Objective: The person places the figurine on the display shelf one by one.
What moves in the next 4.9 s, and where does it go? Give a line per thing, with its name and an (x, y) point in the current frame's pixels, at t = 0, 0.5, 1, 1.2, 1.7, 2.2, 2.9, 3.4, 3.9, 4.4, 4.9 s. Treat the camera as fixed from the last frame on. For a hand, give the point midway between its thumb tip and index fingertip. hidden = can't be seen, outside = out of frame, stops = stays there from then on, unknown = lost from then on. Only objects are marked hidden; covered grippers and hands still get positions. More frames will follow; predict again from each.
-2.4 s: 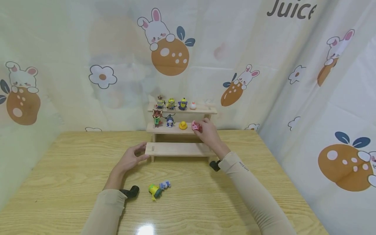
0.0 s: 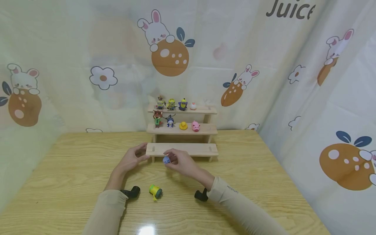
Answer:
small blue figurine: (167, 160) (168, 156) (163, 147) (159, 144) (157, 145) stops
yellow and green minion figurine: (156, 192) (156, 192) (156, 192) (156, 192) (156, 192) (156, 192) (154, 189) (156, 188) (167, 177) (171, 171) (175, 171)
right hand: (171, 159) (172, 154) (168, 145) (165, 143) (163, 144) (164, 142) (154, 187) (160, 189) (171, 178) (174, 170) (179, 169)

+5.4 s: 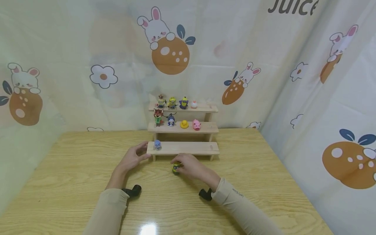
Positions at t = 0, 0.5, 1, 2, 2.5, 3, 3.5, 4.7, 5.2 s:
yellow and green minion figurine: (176, 168) (177, 167) (173, 148) (170, 143) stops
right hand: (180, 165) (181, 162) (179, 144) (175, 140) (175, 141) (174, 142) stops

